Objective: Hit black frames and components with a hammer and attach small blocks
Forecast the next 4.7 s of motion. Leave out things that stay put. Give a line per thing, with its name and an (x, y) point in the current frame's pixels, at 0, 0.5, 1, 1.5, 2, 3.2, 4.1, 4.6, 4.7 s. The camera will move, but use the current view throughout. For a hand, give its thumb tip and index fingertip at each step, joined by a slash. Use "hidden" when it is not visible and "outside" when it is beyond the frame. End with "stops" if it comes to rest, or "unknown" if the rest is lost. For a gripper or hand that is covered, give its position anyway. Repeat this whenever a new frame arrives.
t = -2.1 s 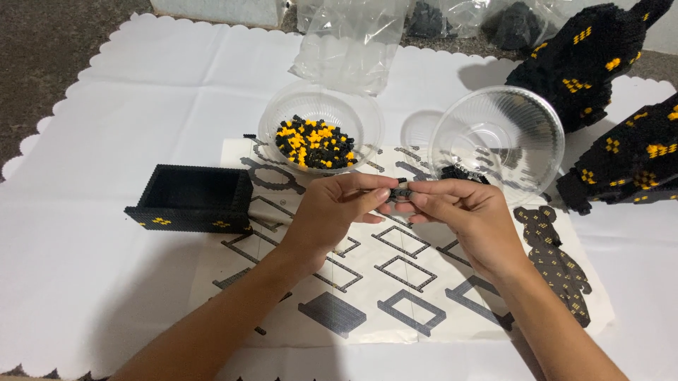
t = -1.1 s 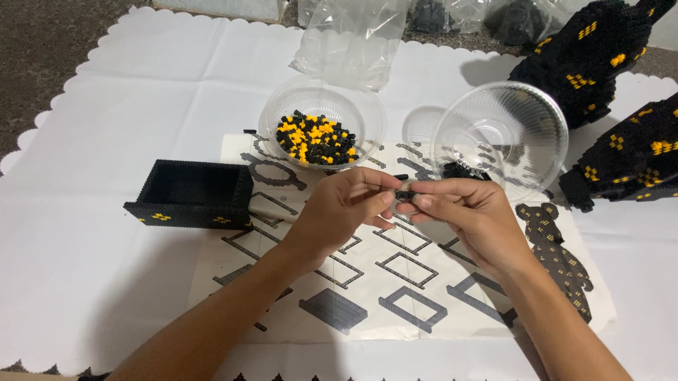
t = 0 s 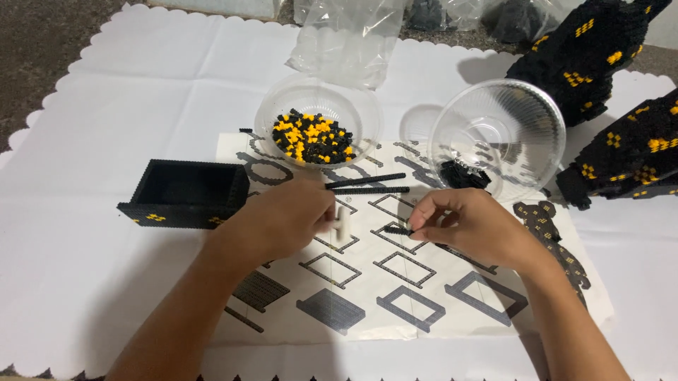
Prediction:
small white hammer: (339, 224) (398, 221) (417, 217) (396, 221) (420, 225) (421, 226) (406, 219) (397, 221) (405, 214)
left hand: (330, 229)/(328, 223) (371, 224)/(370, 229) (404, 215)/(400, 229) (374, 222)/(367, 230) (400, 217)/(400, 234) (412, 222)/(406, 230) (390, 214)/(392, 221) (378, 217)/(380, 231) (386, 209)/(390, 220)
right hand: (418, 238)/(411, 230) (417, 241)/(410, 231) (418, 240)/(409, 223) (415, 242)/(406, 212) (415, 239)/(405, 210) (421, 236)/(406, 207) (416, 235)/(401, 210) stops

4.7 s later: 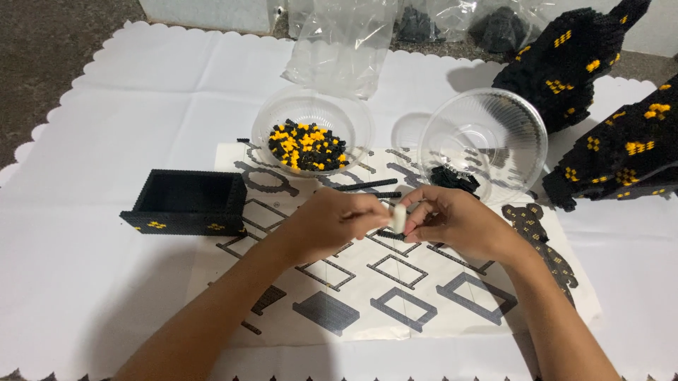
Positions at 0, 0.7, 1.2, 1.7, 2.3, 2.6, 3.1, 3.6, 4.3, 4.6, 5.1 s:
small white hammer: (396, 219) (406, 218) (390, 225) (390, 219) (408, 222) (405, 223) (393, 219) (365, 199) (354, 228) stops
short black block strip: (392, 234) (393, 235) (396, 236) (391, 234) (398, 235) (397, 234) (392, 234) (393, 234) (396, 199) stops
left hand: (379, 214)/(384, 225) (391, 220)/(398, 228) (377, 221)/(383, 231) (375, 218)/(383, 217) (404, 222)/(400, 228) (390, 224)/(398, 227) (376, 221)/(384, 223) (358, 196)/(356, 195) (376, 202)/(384, 192) stops
right hand: (409, 238)/(395, 215) (408, 237)/(395, 211) (409, 235)/(395, 211) (411, 234)/(393, 211) (415, 233)/(397, 210) (411, 233)/(398, 207) (413, 235)/(396, 212) (405, 239)/(399, 222) (412, 212)/(416, 183) stops

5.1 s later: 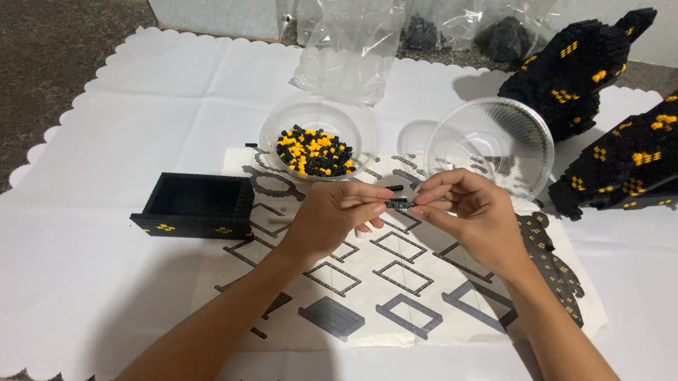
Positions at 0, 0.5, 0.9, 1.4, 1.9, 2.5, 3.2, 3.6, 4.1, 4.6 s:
short black block strip: (399, 204) (400, 202) (399, 203) (399, 202) (399, 203) (397, 207) (426, 175) (457, 159) (402, 196) (403, 201)
left hand: (381, 206)/(386, 197) (378, 204)/(384, 194) (375, 204)/(383, 194) (377, 208)/(383, 195) (382, 209)/(388, 193) (384, 214)/(388, 196) (373, 199)/(378, 181) (374, 200)/(381, 184) (382, 206)/(389, 190) (386, 208)/(393, 192)
right hand: (415, 215)/(421, 189) (414, 217)/(415, 188) (412, 217)/(414, 194) (414, 216)/(415, 194) (415, 216)/(416, 193) (411, 220)/(411, 197) (437, 192)/(438, 174) (471, 169)/(467, 152) (420, 207)/(418, 190) (415, 210)/(412, 193)

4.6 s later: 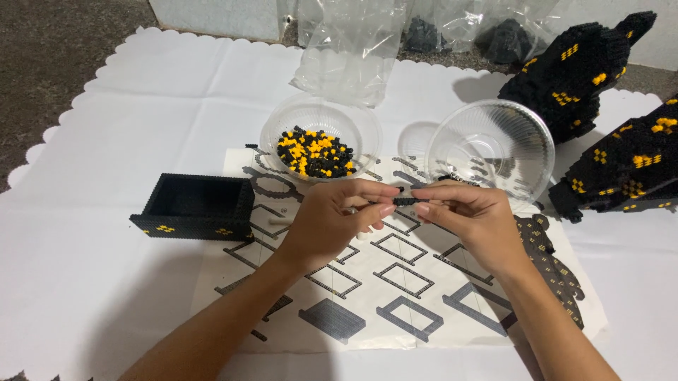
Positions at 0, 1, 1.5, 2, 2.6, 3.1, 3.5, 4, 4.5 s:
short black block strip: (405, 201) (395, 214) (397, 214) (398, 209) (400, 209) (399, 209) (399, 209) (417, 180) (426, 173)
clear bowl of black and yellow blocks: (318, 143) (318, 143) (318, 143) (322, 140) (311, 145) (313, 146) (302, 143) stops
left hand: (389, 207)/(395, 192) (379, 214)/(389, 204) (380, 213)/(391, 206) (312, 152)/(320, 143) (308, 200)/(349, 160) (330, 188)/(348, 173) (331, 174)/(344, 167) (346, 158)/(353, 157) (344, 156)/(354, 157)
right hand: (417, 211)/(414, 193) (393, 232)/(386, 216) (394, 229)/(385, 218) (396, 225)/(390, 212) (396, 223)/(390, 209) (397, 223)/(390, 207) (396, 225)/(389, 210) (423, 191)/(416, 179) (438, 184)/(425, 169)

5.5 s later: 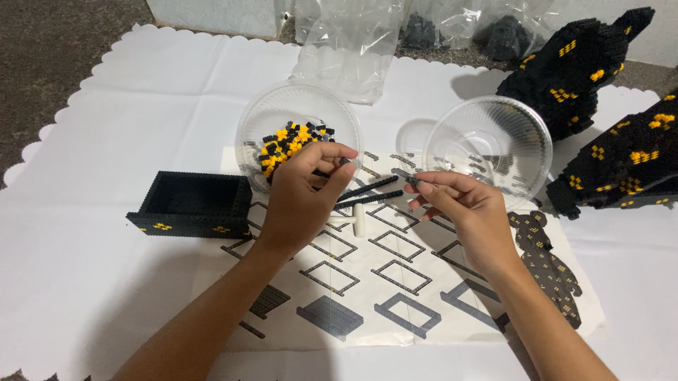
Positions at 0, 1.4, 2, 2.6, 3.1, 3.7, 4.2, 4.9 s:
short black block strip: (412, 181) (409, 185) (412, 182) (399, 192) (398, 192) (397, 193) (395, 196) (393, 218)
tiny black block: (344, 161) (364, 175) (374, 183) (383, 190) hidden hidden hidden hidden
left hand: (352, 164)/(355, 155) (363, 176)/(370, 167) (362, 174)/(364, 165) (374, 192)/(377, 185) (379, 192)/(381, 183) (378, 192)/(380, 183) (377, 199)/(377, 190) (375, 211)/(375, 197)
right hand: (421, 189)/(416, 177) (432, 189)/(413, 178) (433, 187)/(429, 178) (419, 197)/(419, 187) (417, 199)/(419, 187) (416, 199)/(418, 187) (413, 204)/(416, 192) (415, 222)/(401, 206)

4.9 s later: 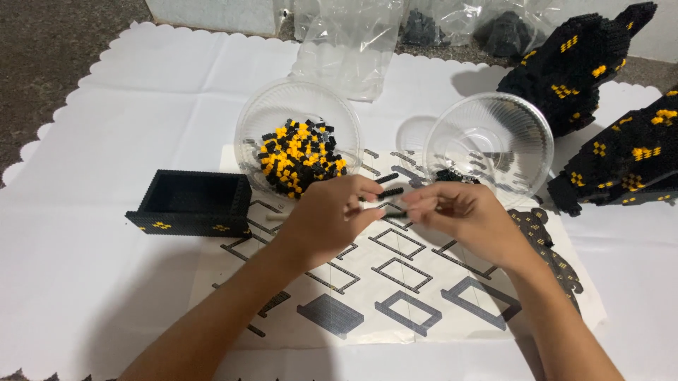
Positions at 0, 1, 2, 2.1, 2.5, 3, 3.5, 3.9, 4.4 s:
small white hammer: hidden (396, 223) (395, 202) (386, 221) (393, 217) (408, 216) (396, 223) (400, 217) (413, 227)
short black block strip: (395, 215) (394, 234) (401, 233) (400, 235) (396, 236) (397, 236) (395, 237) (392, 236) hidden
left hand: (377, 208)/(376, 194) (374, 231)/(384, 226) (379, 208)/(381, 207) (364, 222)/(371, 228) (364, 223)/(374, 233) (381, 225)/(394, 230) (377, 223)/(384, 237) (382, 209)/(383, 220) (396, 223)/(408, 227)
right hand: (417, 219)/(403, 203) (410, 235)/(398, 222) (425, 237)/(412, 218) (427, 239)/(410, 217) (423, 241)/(405, 216) (420, 238)/(400, 216) stops

